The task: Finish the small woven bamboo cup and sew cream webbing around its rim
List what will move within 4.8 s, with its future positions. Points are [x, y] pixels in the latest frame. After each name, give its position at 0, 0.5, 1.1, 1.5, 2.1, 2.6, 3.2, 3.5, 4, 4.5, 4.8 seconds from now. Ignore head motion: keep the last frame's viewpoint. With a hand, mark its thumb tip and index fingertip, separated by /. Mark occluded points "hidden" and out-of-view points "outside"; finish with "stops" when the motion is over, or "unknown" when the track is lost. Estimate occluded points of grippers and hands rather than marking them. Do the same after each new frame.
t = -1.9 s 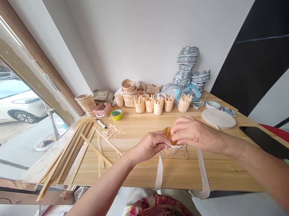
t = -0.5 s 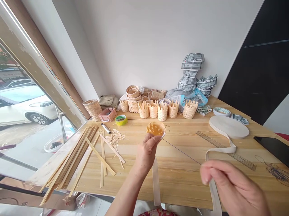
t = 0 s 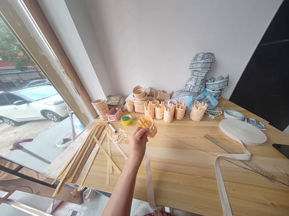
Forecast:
small woven bamboo cup: [147, 127] [170, 139] [180, 142] [181, 142] [173, 136] [177, 142] [175, 143] [174, 145] [176, 153] [183, 158] [184, 163]
cream webbing strip: [149, 172] [154, 175] [163, 179] [163, 181] [159, 197] [159, 199] [160, 201] [160, 197] [160, 201] [163, 195] [165, 192]
sewing needle with dark thread: hidden hidden [181, 146] [183, 146] [185, 152] [186, 155] [184, 156] [188, 151] [194, 144] [201, 137] [195, 130]
left hand: [148, 131]/[151, 130] [165, 138]/[163, 139] [177, 145]/[175, 147] [178, 145]/[176, 149] [176, 150]/[180, 149] [180, 156]/[185, 156] [178, 156]/[182, 156] [177, 158]/[183, 158] [180, 169]/[187, 172] [183, 168]/[188, 173] [187, 167]/[188, 170]

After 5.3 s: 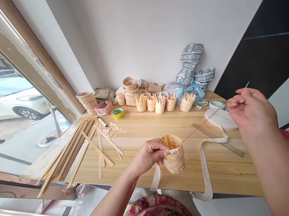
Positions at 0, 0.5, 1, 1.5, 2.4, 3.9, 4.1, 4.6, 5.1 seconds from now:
small woven bamboo cup: [173, 154] [172, 154] [175, 152] [177, 159] [179, 162] [177, 154] [176, 154] [172, 150] [172, 147]
cream webbing strip: [156, 178] [156, 178] [156, 179] [157, 181] [149, 177] [159, 177] stops
sewing needle with dark thread: [247, 86] [266, 95] hidden hidden hidden hidden hidden hidden hidden
left hand: [173, 153]/[172, 156] [172, 152]/[172, 156] [179, 150]/[175, 152] [171, 157]/[173, 145] [171, 151]/[164, 151] [163, 151]/[174, 157] [163, 152]/[173, 154] [178, 152]/[170, 156] [175, 152]/[175, 154]
right hand: [243, 88]/[237, 96] [255, 105]/[258, 104] [191, 134]/[190, 133] [182, 154]/[187, 163] [185, 158]/[194, 165] [182, 154]/[188, 161] [182, 153]/[186, 160] [177, 152]/[181, 160] [179, 153]/[178, 154]

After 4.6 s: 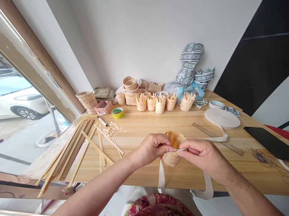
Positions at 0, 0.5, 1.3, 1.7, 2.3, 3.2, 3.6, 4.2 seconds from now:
small woven bamboo cup: [173, 149] [173, 146] [168, 137] [167, 136] [166, 136] [175, 153] [176, 157] [177, 152]
cream webbing strip: [162, 175] [162, 175] [159, 180] stops
left hand: [180, 151]/[171, 154] [176, 151]/[176, 152] [165, 157]/[171, 156] [166, 155]/[170, 155] [166, 154]/[169, 155] [174, 161]/[179, 161] [174, 165]/[179, 165] [176, 161]/[182, 164]
right hand: [178, 151]/[182, 158] [180, 151]/[179, 153] [197, 146]/[187, 153] [194, 144]/[189, 152] [191, 144]/[190, 153] [185, 147]/[188, 158] [186, 152]/[187, 163] [180, 154]/[187, 167]

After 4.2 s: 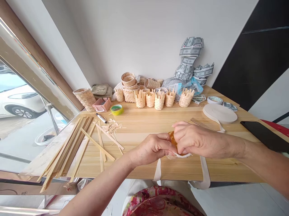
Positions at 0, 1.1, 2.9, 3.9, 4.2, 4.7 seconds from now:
small woven bamboo cup: [176, 146] [162, 139] [153, 124] [163, 127] [158, 123] [162, 126]
cream webbing strip: [158, 171] [157, 168] [145, 164] [147, 169] [147, 172] [150, 175]
sewing needle with dark thread: hidden hidden [184, 132] [165, 129] [167, 131] [171, 136]
left hand: [175, 154]/[181, 157] [168, 137]/[167, 141] [148, 125]/[149, 126] [162, 129]/[163, 132] [161, 132]/[164, 131] [165, 137]/[169, 136]
right hand: [179, 148]/[186, 159] [165, 146]/[169, 153] [187, 140]/[183, 137] [176, 137]/[166, 130] [176, 137]/[168, 133] [174, 137]/[174, 143]

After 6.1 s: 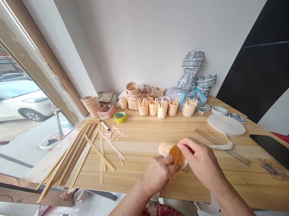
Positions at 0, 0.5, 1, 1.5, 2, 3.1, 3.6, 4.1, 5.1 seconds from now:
small woven bamboo cup: [172, 154] [177, 159] [172, 158] [170, 156] [167, 145] [169, 140] [170, 141] [167, 140] [167, 136]
cream webbing strip: [155, 197] [162, 187] [160, 185] [159, 184] [159, 182] [163, 167] [163, 159] [161, 159] [164, 167]
sewing needle with dark thread: [180, 149] [188, 129] [257, 98] [275, 103] [199, 131] [170, 133] [170, 131] [167, 130] [174, 134]
left hand: [175, 166]/[179, 167] [180, 159]/[180, 159] [172, 155]/[172, 158] [170, 154]/[170, 156] [166, 142]/[165, 145] [164, 140]/[164, 146] [164, 139]/[164, 146] [161, 140]/[160, 148] [169, 142]/[168, 146]
right hand: [181, 145]/[183, 152] [190, 131]/[188, 136] [247, 103]/[248, 105] [263, 110]/[268, 107] [206, 135]/[202, 130] [264, 144]/[276, 139] [263, 143]/[272, 141] [263, 145]/[277, 138] [171, 143]/[169, 148]

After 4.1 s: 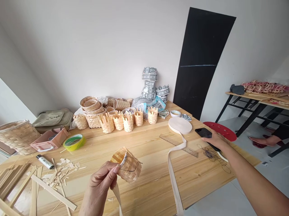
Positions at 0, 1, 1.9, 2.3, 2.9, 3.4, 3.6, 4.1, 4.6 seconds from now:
small woven bamboo cup: [126, 165] [126, 160] [128, 182] [135, 191] [139, 198] [136, 206] [135, 209] [133, 207] [132, 190]
cream webbing strip: [118, 197] [121, 207] outside outside outside outside outside outside outside
sewing needle with dark thread: [126, 152] [133, 155] [152, 150] hidden hidden hidden hidden hidden hidden
left hand: [119, 168]/[119, 178] [127, 168]/[129, 172] [123, 178]/[119, 180] [132, 191]/[127, 182] [115, 198]/[118, 185] [117, 194]/[113, 191] [118, 194]/[120, 189] [116, 195]/[126, 192] [111, 192]/[111, 184]
right hand: [204, 137]/[209, 130] [130, 168]/[128, 176] [151, 158]/[154, 158] [136, 181]/[143, 191] [143, 183]/[153, 189] [143, 185]/[155, 189] [143, 188]/[154, 191] [141, 185]/[151, 191] [141, 190]/[146, 198]

